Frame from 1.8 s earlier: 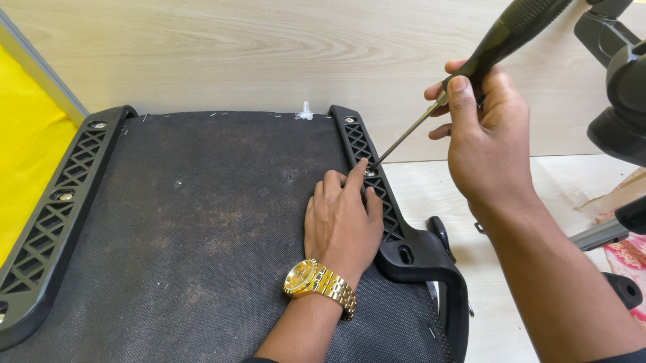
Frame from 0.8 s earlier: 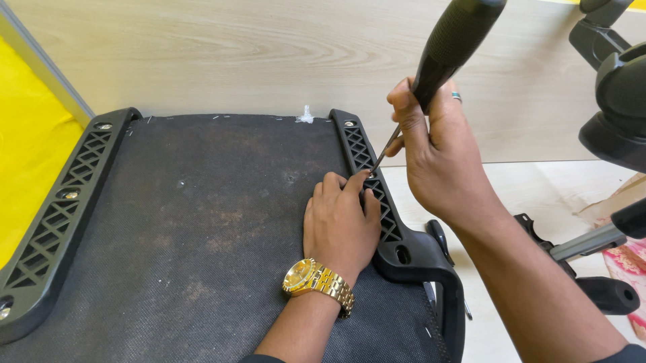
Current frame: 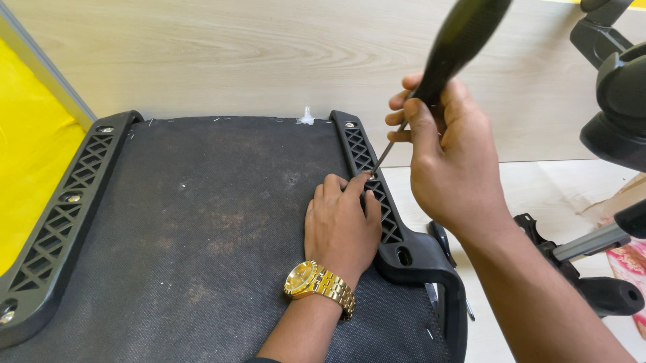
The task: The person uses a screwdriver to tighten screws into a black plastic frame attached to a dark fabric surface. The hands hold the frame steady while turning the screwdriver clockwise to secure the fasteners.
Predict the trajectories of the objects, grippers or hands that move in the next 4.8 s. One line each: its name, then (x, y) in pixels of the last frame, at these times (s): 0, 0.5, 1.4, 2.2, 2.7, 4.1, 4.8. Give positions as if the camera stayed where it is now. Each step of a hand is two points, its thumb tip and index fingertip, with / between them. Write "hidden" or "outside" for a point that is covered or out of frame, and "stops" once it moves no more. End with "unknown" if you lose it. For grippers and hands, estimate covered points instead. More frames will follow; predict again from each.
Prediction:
large black-handled flathead screwdriver: (431, 86) (466, 91) (482, 95) (447, 84) (462, 92) (436, 88) (439, 85)
right hand: (413, 104)/(407, 88) (430, 99)/(442, 84) (466, 94)/(466, 82) (437, 94)/(435, 73) (429, 98)/(438, 83) (408, 103)/(422, 94) (422, 98)/(419, 73)

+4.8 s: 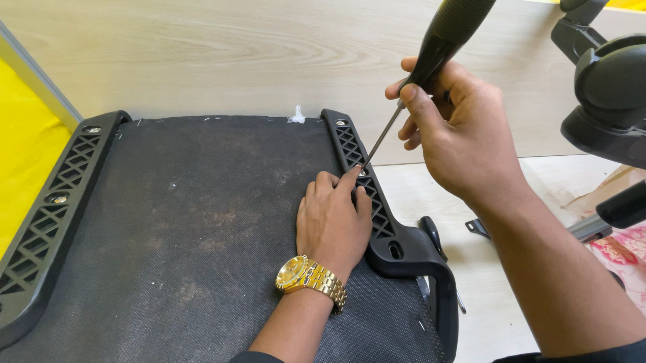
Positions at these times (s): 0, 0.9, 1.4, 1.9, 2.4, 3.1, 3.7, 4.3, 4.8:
large black-handled flathead screwdriver: (422, 77) (423, 76) (418, 74) (418, 74) (406, 73) (373, 72) (363, 68) (421, 71) (377, 71)
right hand: (406, 89)/(403, 65) (399, 81)/(410, 84) (395, 79)/(408, 81) (395, 80)/(409, 81) (381, 82)/(394, 78) (351, 83)/(360, 71) (346, 76)/(359, 72) (399, 69)/(403, 76) (359, 74)/(366, 69)

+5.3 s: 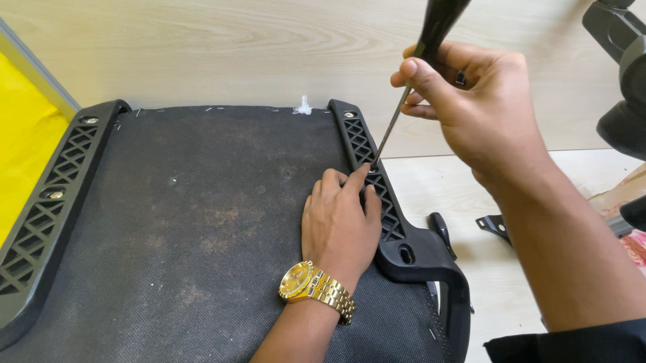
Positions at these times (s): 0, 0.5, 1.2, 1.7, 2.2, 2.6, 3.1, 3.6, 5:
large black-handled flathead screwdriver: (422, 61) (437, 69) (409, 69) (446, 68) (449, 68) (453, 63) (433, 77) (462, 80) (421, 225)
left hand: (372, 188)/(363, 167) (372, 187)/(363, 167) (373, 188)/(364, 169) (372, 186)/(365, 167) (372, 187)/(363, 171) (373, 188)/(365, 169) (372, 188)/(364, 168) (373, 190)/(365, 169) (365, 152)/(363, 157)
right hand: (407, 65)/(403, 59) (422, 81)/(416, 72) (397, 81)/(389, 77) (419, 63)/(413, 74) (424, 70)/(437, 57) (427, 61)/(430, 54) (418, 99)/(417, 68) (437, 89)/(443, 69) (382, 197)/(372, 211)

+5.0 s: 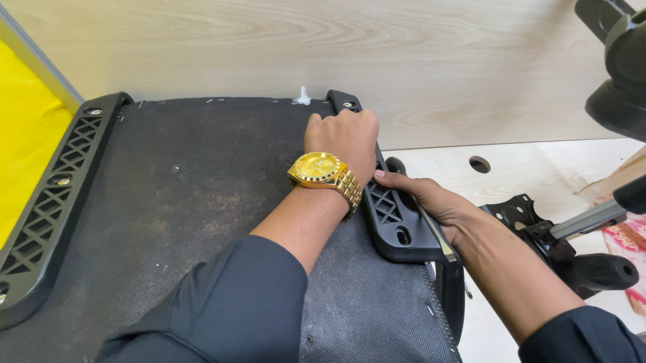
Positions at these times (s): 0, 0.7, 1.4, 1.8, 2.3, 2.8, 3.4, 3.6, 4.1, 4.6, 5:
large black-handled flathead screwdriver: (418, 205) (416, 203) (416, 202) (416, 209) (416, 201) (417, 201) (414, 202) (414, 202) (421, 164) (423, 88) (432, 46)
left hand: (362, 135)/(361, 140) (366, 153)/(366, 154) (368, 136)/(368, 132) (377, 143)/(377, 140) (365, 151)/(367, 152) (370, 139)/(361, 144) (378, 159)/(376, 143) (378, 149)/(373, 150) (371, 172)/(364, 153) stops
right hand: (379, 178)/(370, 193) (376, 179)/(377, 199) (382, 178)/(377, 196) (383, 178)/(377, 193) (375, 175)/(376, 198) (376, 176)/(375, 201) (378, 176)/(372, 197) (379, 174)/(373, 197) (410, 121)/(392, 144) (424, 55)/(410, 63) (429, 27)/(424, 30)

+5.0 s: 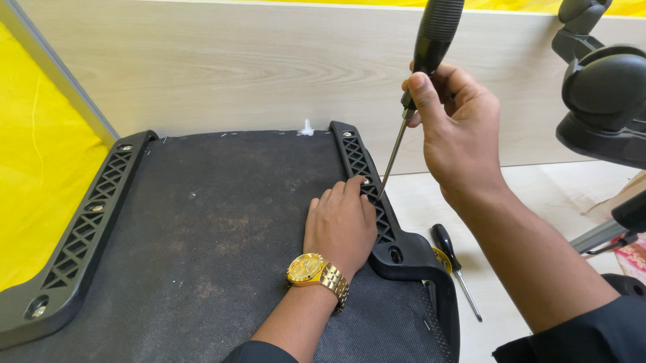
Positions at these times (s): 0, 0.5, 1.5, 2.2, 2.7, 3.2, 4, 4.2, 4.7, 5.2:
large black-handled flathead screwdriver: (414, 91) (419, 110) (424, 111) (427, 107) (442, 99) (443, 98) (434, 102) (431, 103) (406, 91) (373, 93)
left hand: (366, 197)/(359, 180) (383, 203)/(361, 178) (375, 192)/(362, 184) stops
right hand: (408, 76)/(406, 77) (401, 119)/(396, 112) (400, 118)/(399, 112) (405, 112)/(402, 107) (418, 103)/(414, 101) (420, 101)/(411, 100) (411, 109)/(404, 105) (409, 111)/(402, 105) (388, 97)/(381, 96) (360, 103)/(353, 99)

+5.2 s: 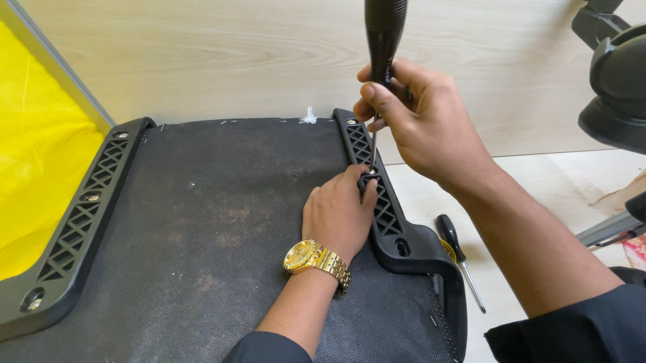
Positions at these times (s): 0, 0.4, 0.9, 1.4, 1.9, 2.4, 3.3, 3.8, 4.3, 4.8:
large black-handled flathead screwdriver: (381, 78) (395, 75) (424, 72) (423, 71) (424, 75) (419, 78) (419, 82) (425, 79) (428, 75) (444, 76)
right hand: (367, 88)/(359, 83) (392, 79)/(373, 72) (406, 60)/(391, 78) (406, 68)/(409, 64) (418, 78)/(407, 73) (397, 73)/(395, 81) (395, 82)/(400, 85) (404, 74)/(407, 71) (404, 77)/(412, 83) (416, 75)/(422, 77)

